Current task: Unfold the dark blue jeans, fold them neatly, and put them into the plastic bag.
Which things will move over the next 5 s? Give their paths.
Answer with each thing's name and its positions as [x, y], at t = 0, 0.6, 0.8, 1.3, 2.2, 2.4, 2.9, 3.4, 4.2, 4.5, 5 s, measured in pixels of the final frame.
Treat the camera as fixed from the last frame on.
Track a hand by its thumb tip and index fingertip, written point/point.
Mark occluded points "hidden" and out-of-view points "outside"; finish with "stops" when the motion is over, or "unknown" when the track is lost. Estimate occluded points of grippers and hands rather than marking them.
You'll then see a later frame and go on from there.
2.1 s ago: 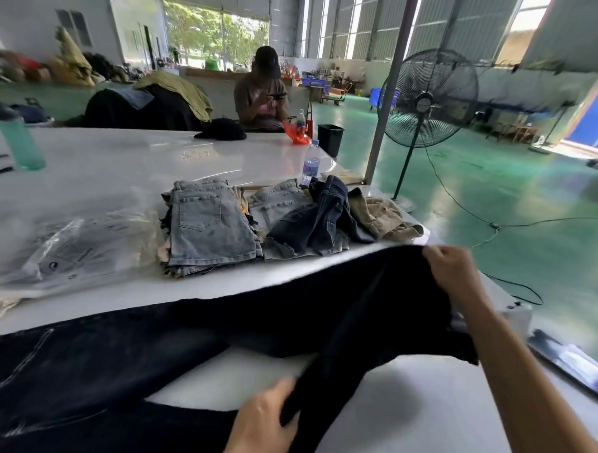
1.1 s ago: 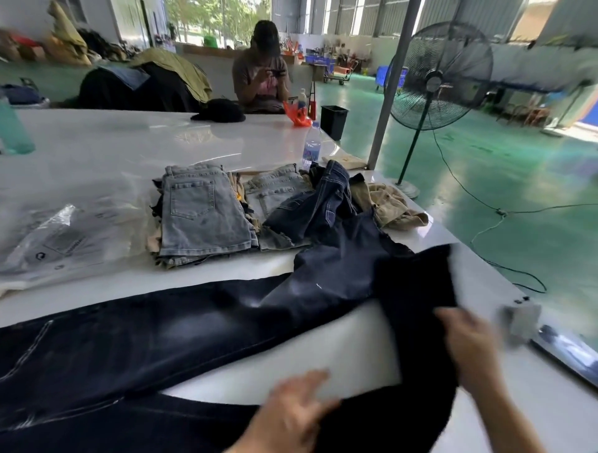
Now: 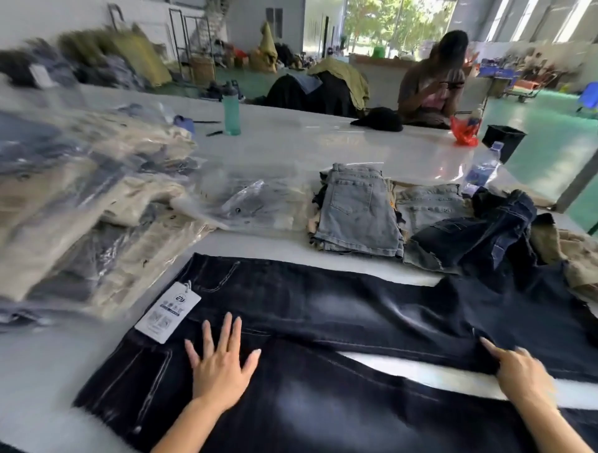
dark blue jeans: [360, 341] [313, 335] [308, 327] [307, 321] [328, 307] [332, 310] [319, 309] [309, 317] [282, 357] [283, 376] [328, 343]
left hand: [255, 351]/[235, 316] [185, 322]/[156, 303] [183, 313]/[173, 287] [174, 298]/[157, 305] [192, 285]/[184, 287] [206, 289]/[195, 293] [196, 303]/[191, 300] [167, 296]/[174, 292] [167, 297]/[170, 293] [167, 306]/[170, 299] [164, 295]/[165, 288]
right hand: [517, 370]/[492, 334] [376, 323]/[389, 303] [378, 322]/[384, 301] [352, 289]/[357, 278] [411, 298]/[428, 300] [436, 296]/[440, 289] [288, 278]/[298, 264] [267, 326]/[249, 303] [211, 440]/[203, 390] unknown

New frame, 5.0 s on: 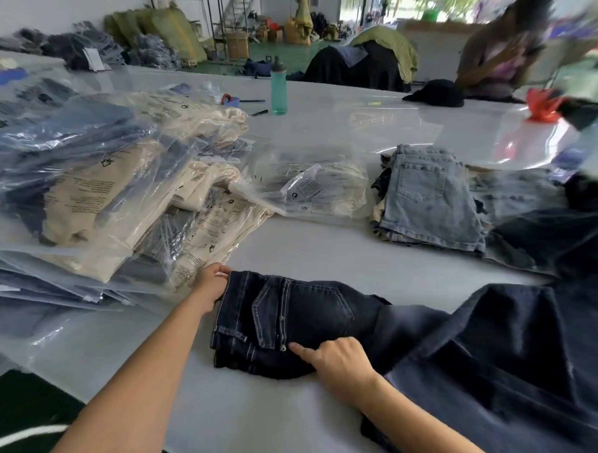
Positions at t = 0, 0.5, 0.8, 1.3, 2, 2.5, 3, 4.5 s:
dark blue jeans: [411, 346] [420, 359] [416, 367] [413, 374] [425, 402] [430, 417] [426, 422] [449, 409]
left hand: [232, 282]/[234, 275] [226, 323]/[230, 333] [218, 349]/[228, 335] [215, 321]/[215, 337] [272, 314]/[259, 284] [260, 317]/[247, 288] [345, 322]/[331, 304] [524, 386]/[497, 341]
right hand: [323, 346]/[287, 327] [313, 363]/[287, 335] [303, 373]/[285, 339] [282, 391]/[264, 362] [489, 327]/[476, 313] outside [464, 362]/[470, 358] outside

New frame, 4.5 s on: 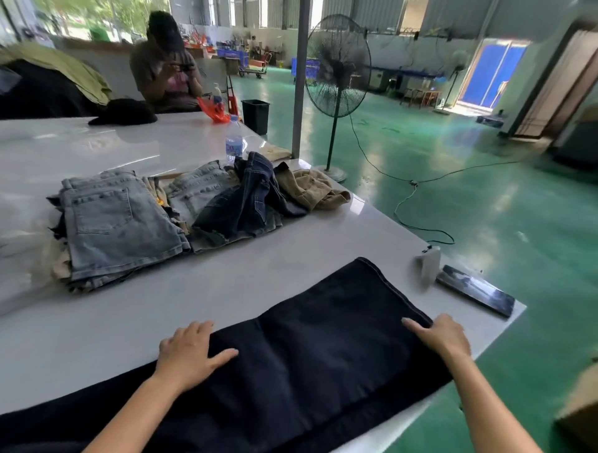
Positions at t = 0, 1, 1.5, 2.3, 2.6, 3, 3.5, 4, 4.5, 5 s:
dark blue jeans: [196, 411] [191, 365] [189, 368] [193, 377] [207, 374] [221, 348] [221, 351] [226, 355] [228, 353] [207, 364]
left hand: [234, 341]/[213, 319] [236, 361]/[242, 373] [244, 365]/[249, 376] [224, 363]/[213, 358] [197, 327]/[183, 346] [182, 327]/[167, 347] [175, 329]/[155, 351] [167, 349]/[137, 353] [125, 372]/[120, 357] [39, 386]/[45, 399]
right hand: [405, 321]/[432, 333] [368, 264]/[385, 269] [389, 282]/[400, 275] [368, 260]/[378, 261] [347, 244]/[358, 246] [337, 219]/[336, 221] [340, 227]/[339, 224] [299, 255]/[296, 242] [336, 240]/[341, 227] [347, 247]/[351, 236]

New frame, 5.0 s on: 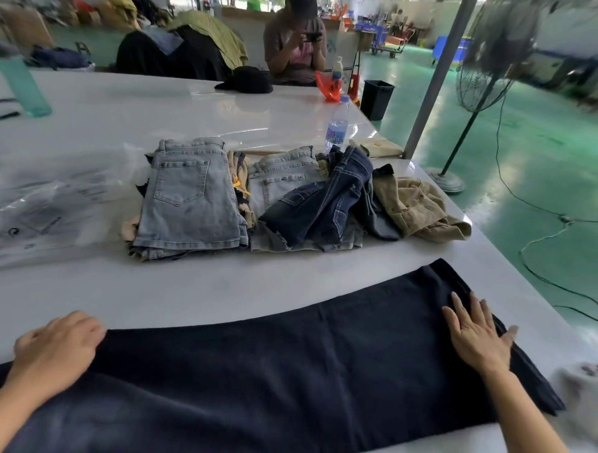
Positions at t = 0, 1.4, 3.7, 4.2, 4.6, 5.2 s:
dark blue jeans: [220, 392] [259, 377] [207, 385] stops
left hand: [81, 338]/[82, 352] outside [72, 450]/[84, 417] outside/[136, 433] outside/[140, 427] unknown
right hand: [445, 310]/[455, 293] [126, 324]/[151, 328] [163, 447]/[165, 403] [228, 379]/[240, 343] [368, 299]/[381, 282] [462, 346]/[472, 325]

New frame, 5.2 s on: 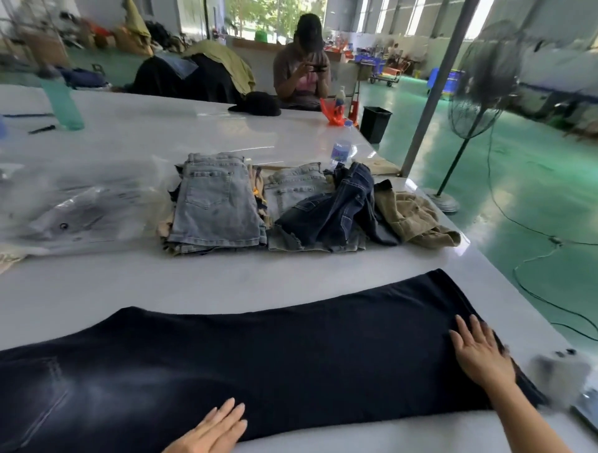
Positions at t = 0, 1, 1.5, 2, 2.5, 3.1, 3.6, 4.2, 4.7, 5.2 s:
dark blue jeans: [220, 374] [220, 374] [220, 374] [218, 379] [214, 382] [199, 379] [199, 379] [217, 379] [190, 389] [145, 387]
right hand: [454, 332]/[462, 316] [115, 338]/[139, 304] outside [68, 352]/[71, 325] [100, 329]/[124, 328] [123, 306]/[126, 275] [408, 333]/[425, 321] [482, 383]/[495, 389] [339, 323]/[344, 298] [222, 384]/[233, 353]

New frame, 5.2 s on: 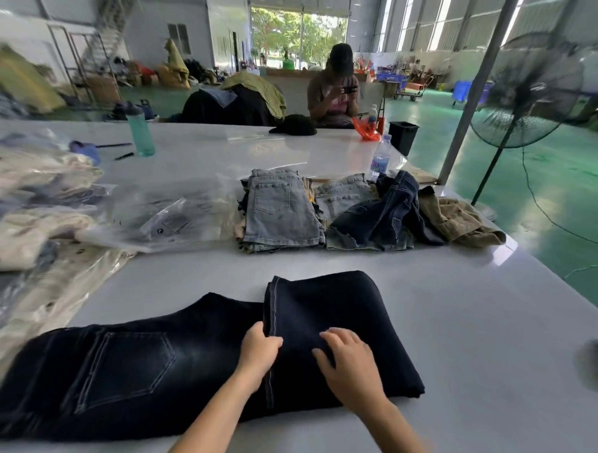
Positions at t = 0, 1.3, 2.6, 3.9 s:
dark blue jeans: [234, 360] [243, 366] [289, 371] [305, 371]
left hand: [278, 342]/[279, 338] [273, 365]/[263, 365] [335, 417]/[326, 368] [145, 358]/[131, 383]
right hand: [316, 342]/[319, 322] [399, 307]/[404, 325] [320, 336]/[318, 310] [185, 390]/[179, 358]

